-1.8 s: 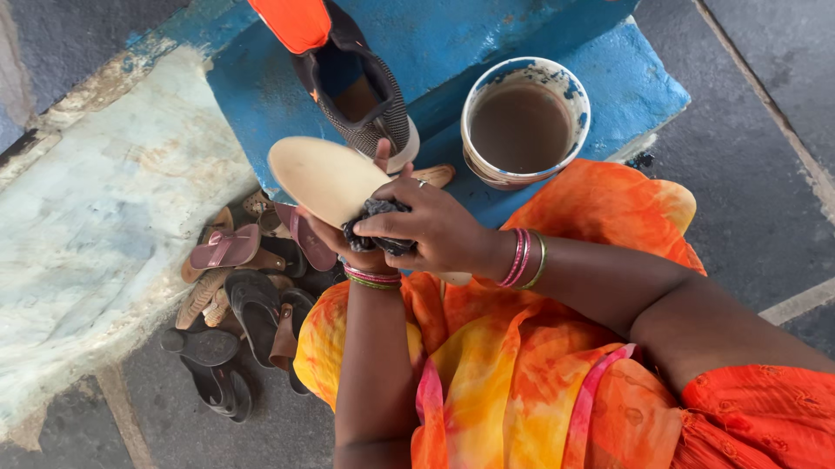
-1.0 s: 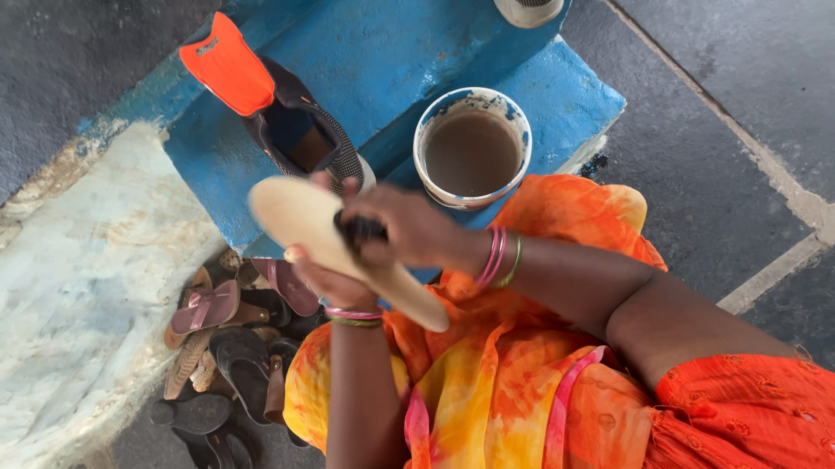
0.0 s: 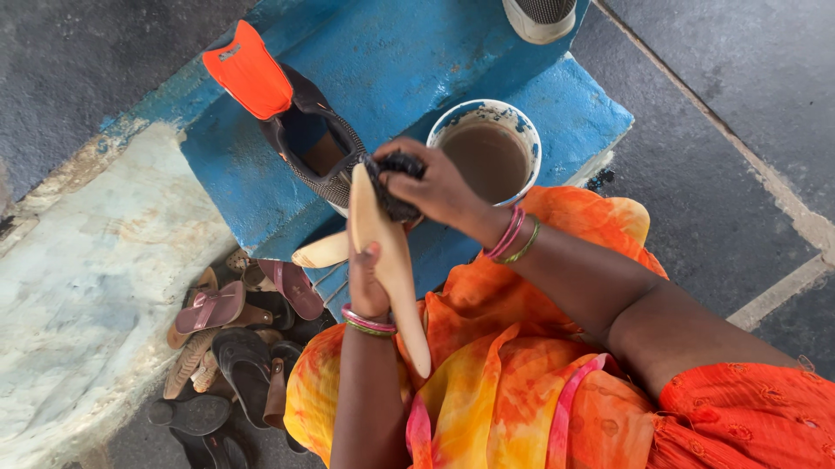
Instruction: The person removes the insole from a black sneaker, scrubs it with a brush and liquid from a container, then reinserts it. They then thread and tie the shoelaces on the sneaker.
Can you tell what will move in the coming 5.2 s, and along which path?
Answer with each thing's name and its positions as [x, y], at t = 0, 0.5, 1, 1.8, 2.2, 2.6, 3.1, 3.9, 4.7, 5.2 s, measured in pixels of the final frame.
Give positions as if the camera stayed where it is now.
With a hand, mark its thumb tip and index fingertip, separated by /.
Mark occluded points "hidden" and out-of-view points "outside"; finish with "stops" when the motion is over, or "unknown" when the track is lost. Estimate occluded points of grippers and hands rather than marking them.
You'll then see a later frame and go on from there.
beige insole: [386, 258] [386, 271] [356, 264] [329, 251] [353, 231] [575, 226] [617, 251] [734, 222] [812, 257] [758, 267]
black scrubbing cloth: [397, 182] [368, 237] [361, 256] [372, 219] [352, 239] [665, 192] [708, 268] [791, 216] [810, 241] [738, 310]
left hand: [372, 243]/[375, 204] [324, 247]/[373, 206] [296, 244]/[334, 198] [332, 248]/[350, 220] [396, 190]/[427, 174] [575, 192]/[622, 189] [645, 205]/[667, 230] [743, 185]/[768, 198] [750, 298]/[773, 233] [782, 252]/[818, 236]
right hand: [389, 182]/[379, 164] [358, 266]/[342, 242] [365, 279]/[348, 258] [363, 239]/[361, 214] [351, 258]/[334, 229] [662, 180]/[695, 156] [693, 279]/[714, 247] [775, 207]/[793, 223] [789, 229]/[819, 227] [708, 312]/[754, 301]

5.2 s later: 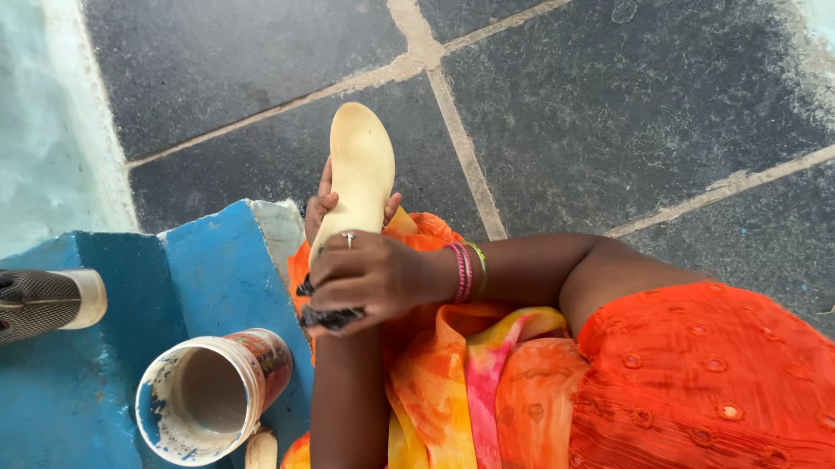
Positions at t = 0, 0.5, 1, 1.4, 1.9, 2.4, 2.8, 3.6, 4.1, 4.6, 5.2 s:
beige insole: [355, 202] [355, 182] [335, 201] [342, 171] [350, 157] [339, 178] [343, 184] [318, 179] [321, 187] [318, 184] [324, 179]
black scrubbing cloth: [326, 310] [317, 213] [311, 336] [297, 259] [319, 206] [384, 292] [345, 270] [388, 282] [392, 283] [396, 283] [384, 309]
left hand: [337, 192]/[346, 143] [317, 206]/[326, 163] [307, 204]/[307, 155] [302, 195]/[323, 159] [309, 205]/[327, 192] [312, 219]/[311, 165] [314, 220]/[314, 160] [297, 200]/[299, 159] [300, 203]/[294, 164] [299, 205]/[290, 165] [306, 204]/[307, 166]
right hand: [320, 335]/[316, 301] [303, 231]/[315, 204] [309, 364]/[311, 329] [286, 274]/[293, 244] [299, 213]/[319, 187] [375, 324]/[366, 299] [320, 287]/[315, 257] [389, 309]/[376, 300] [397, 303]/[368, 293] [392, 304]/[379, 290] [373, 329]/[368, 314]

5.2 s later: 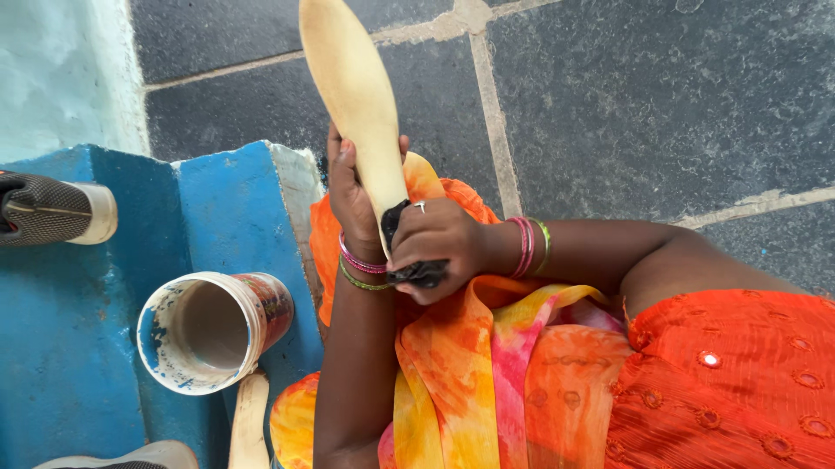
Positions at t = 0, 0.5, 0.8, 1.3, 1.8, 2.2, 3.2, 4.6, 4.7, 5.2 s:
beige insole: [364, 117] [369, 131] [371, 124] [364, 186] [377, 200] [378, 181] [350, 174] [362, 165] [351, 167] [181, 266]
black scrubbing cloth: [412, 258] [366, 73] [449, 51] [378, 189] [356, 137] [409, 63] [347, 247] [394, 155] [388, 162] [354, 274]
left hand: [343, 141]/[348, 102] [381, 153]/[369, 116] [378, 154]/[330, 105] [307, 161]/[375, 120] [353, 170]/[372, 134] [348, 158]/[335, 107] [285, 169]/[337, 118] [327, 160]/[327, 141] [313, 160]/[318, 141] [172, 271]/[193, 254]
right hand: [399, 276]/[397, 260] [341, 67]/[352, 54] outside [365, 205]/[359, 161] [339, 130]/[329, 101] [402, 37]/[398, 12] [332, 267]/[320, 228] [361, 176]/[377, 125] [364, 188]/[377, 137] [347, 305]/[334, 260]

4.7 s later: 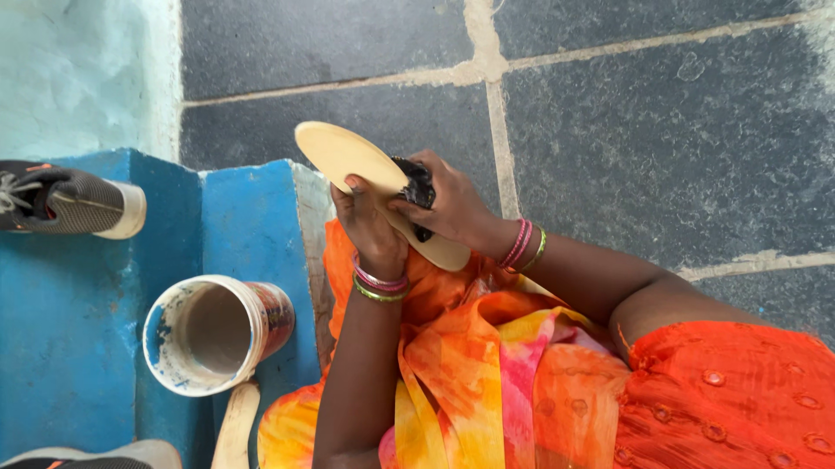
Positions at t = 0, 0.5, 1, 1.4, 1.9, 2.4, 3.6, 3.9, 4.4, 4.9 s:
beige insole: [381, 189] [207, 264] [165, 297] [141, 264] [270, 230] [71, 410] [203, 428] [211, 423] [227, 407] [187, 446]
black scrubbing cloth: [415, 188] [371, 288] [307, 294] [326, 300] [346, 270] [91, 344] [178, 321] [187, 331] [192, 331] [211, 396]
left hand: [348, 179]/[354, 162] [199, 268]/[221, 255] [222, 299]/[214, 263] [231, 301]/[204, 293] [319, 298]/[284, 282] [208, 424]/outside [209, 464]/[228, 377] [197, 452]/[222, 386] [217, 433]/[250, 386] outside/[203, 421]
right hand: [390, 209]/[407, 165] [362, 316]/[354, 272] [308, 318]/[292, 298] [322, 313]/[305, 256] [318, 288]/[313, 223] [76, 402]/[52, 325] [149, 339]/[143, 302] [160, 353]/[151, 313] [165, 356]/[160, 321] [199, 438]/[178, 393]

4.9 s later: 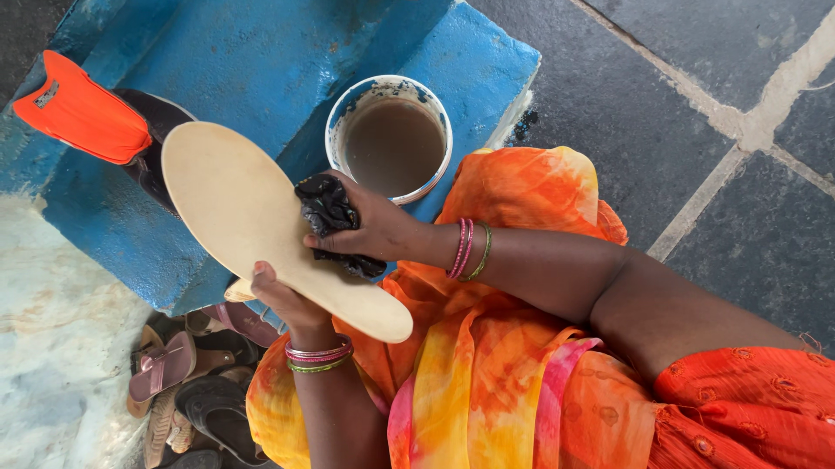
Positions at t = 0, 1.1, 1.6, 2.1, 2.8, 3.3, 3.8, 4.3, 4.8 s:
beige insole: [267, 237] [236, 260] [189, 191] [212, 211] [194, 220] [187, 211] [188, 199] [175, 206] [175, 206]
black scrubbing cloth: [334, 219] [348, 264] [280, 163] [294, 204] [278, 234] [271, 240] [256, 245] [268, 235] [280, 218]
left hand: [263, 264]/[288, 227] [160, 307]/[210, 218] [193, 251]/[149, 244] [184, 261]/[174, 241] [217, 246]/[156, 228] [253, 241]/[226, 228] [219, 221]/[219, 220] [219, 227]/[245, 219] [150, 260]/[161, 253]
right hand: [309, 247]/[305, 193] [314, 293]/[283, 271] [253, 174]/[240, 163] [258, 203]/[250, 183] [262, 239]/[221, 219] [268, 224]/[224, 174] [273, 247]/[238, 216] [279, 262]/[245, 204] [273, 235]/[272, 207]

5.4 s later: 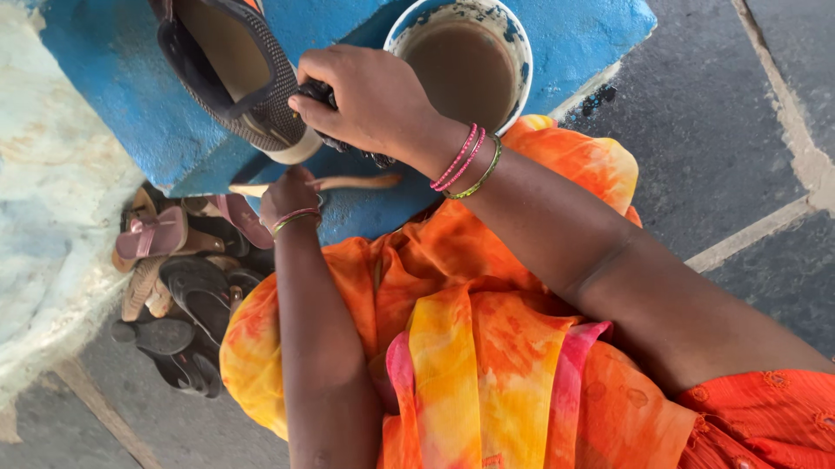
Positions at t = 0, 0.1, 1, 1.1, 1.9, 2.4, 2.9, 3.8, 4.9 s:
black scrubbing cloth: [320, 104] [322, 104] [388, 152] [370, 93] [313, 57] [307, 69] [291, 117] [266, 161] [279, 208]
orange insole with beige underside: [320, 184] [313, 207] [172, 256] [237, 222] [304, 216] [299, 238] [353, 225] [217, 257] [122, 281]
left hand: [317, 181]/[307, 181] [300, 198]/[294, 199] [184, 173]/[221, 103] [215, 155]/[250, 106] [289, 165]/[311, 93] [282, 171]/[307, 96] [308, 165]/[323, 118] [200, 177]/[241, 111] [175, 199]/[187, 126]
right hand: [294, 103]/[311, 90] [296, 100]/[319, 88] [325, 132]/[347, 141] [343, 45]/[325, 56] [300, 79]/[282, 15] [300, 101]/[275, 40] [281, 129]/[254, 76] [287, 224]/[250, 171] [307, 233]/[264, 215]

